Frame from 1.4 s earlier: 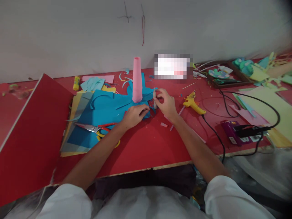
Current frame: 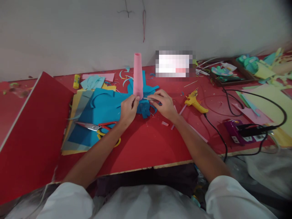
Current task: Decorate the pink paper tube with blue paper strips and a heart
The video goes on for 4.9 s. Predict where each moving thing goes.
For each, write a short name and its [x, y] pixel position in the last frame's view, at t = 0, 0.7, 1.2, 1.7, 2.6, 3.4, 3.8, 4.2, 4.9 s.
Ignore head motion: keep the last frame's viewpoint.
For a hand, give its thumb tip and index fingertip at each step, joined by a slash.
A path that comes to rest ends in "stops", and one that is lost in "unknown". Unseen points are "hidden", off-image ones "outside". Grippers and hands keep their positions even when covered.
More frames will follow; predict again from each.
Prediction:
white pen: [151, 100] [150, 101] [150, 102] [150, 101] [150, 100] [150, 98] [153, 93] [153, 99] [151, 100]
left hand: [139, 97]/[135, 105] [143, 101]/[143, 103] [143, 101]/[141, 106] [143, 100]/[142, 102] [143, 100]/[142, 102] [139, 94]/[140, 99] [139, 95]/[137, 101] [138, 97]/[134, 104] [137, 105]/[139, 104]
right hand: [151, 100]/[146, 98] [149, 101]/[145, 99] [149, 101]/[145, 100] [149, 101]/[145, 100] [149, 102]/[144, 99] [150, 99]/[145, 97] [154, 96]/[147, 97] [146, 98]/[147, 102] [143, 103]/[145, 105]

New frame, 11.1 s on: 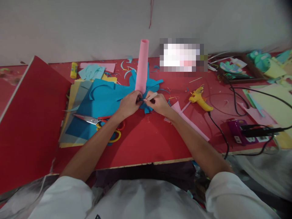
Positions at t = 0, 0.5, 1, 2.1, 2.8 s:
white pen: [151, 97] [151, 97] [152, 95] [159, 89] [159, 89]
left hand: [140, 102]/[141, 99] [140, 102]/[141, 99] [140, 102]/[141, 99] [145, 99]/[142, 103] [148, 99]/[143, 104]

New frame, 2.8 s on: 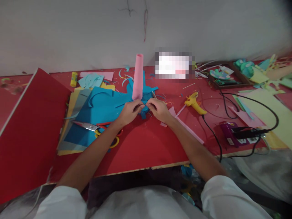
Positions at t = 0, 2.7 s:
small blue paper piece: [144, 110] [148, 79]
left hand: [145, 105]/[140, 110] [153, 77]/[145, 88]
right hand: [146, 104]/[149, 109] [157, 107]/[155, 115]

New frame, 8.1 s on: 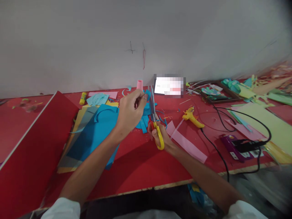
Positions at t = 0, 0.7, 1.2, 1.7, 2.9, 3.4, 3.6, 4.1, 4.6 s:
small blue paper piece: [147, 97] [144, 95] [139, 93] [138, 90] [135, 88] [136, 89] [136, 88] [134, 87] [130, 84]
left hand: [147, 95]/[140, 105] [143, 91]/[139, 100] [140, 85]/[135, 96] [137, 86]/[133, 90] [138, 87]/[134, 90] [138, 87]/[134, 92] [139, 85]/[133, 91] [138, 85]/[132, 90] [134, 81]/[128, 87]

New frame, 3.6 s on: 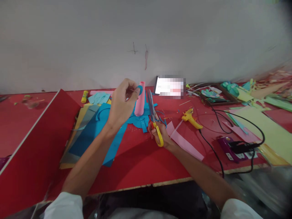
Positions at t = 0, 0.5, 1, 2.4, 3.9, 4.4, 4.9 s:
small blue paper piece: [140, 89] [138, 88] [134, 85] [138, 90] [139, 90] [136, 89] [137, 91]
left hand: [143, 86]/[137, 92] [142, 86]/[136, 91] [139, 82]/[133, 88] [141, 88]/[137, 94] [144, 88]/[137, 93] [141, 86]/[135, 92] [141, 90]/[137, 94]
right hand: [153, 130]/[149, 131] [154, 129]/[150, 131] [152, 132]/[148, 134] [150, 134]/[147, 136] stops

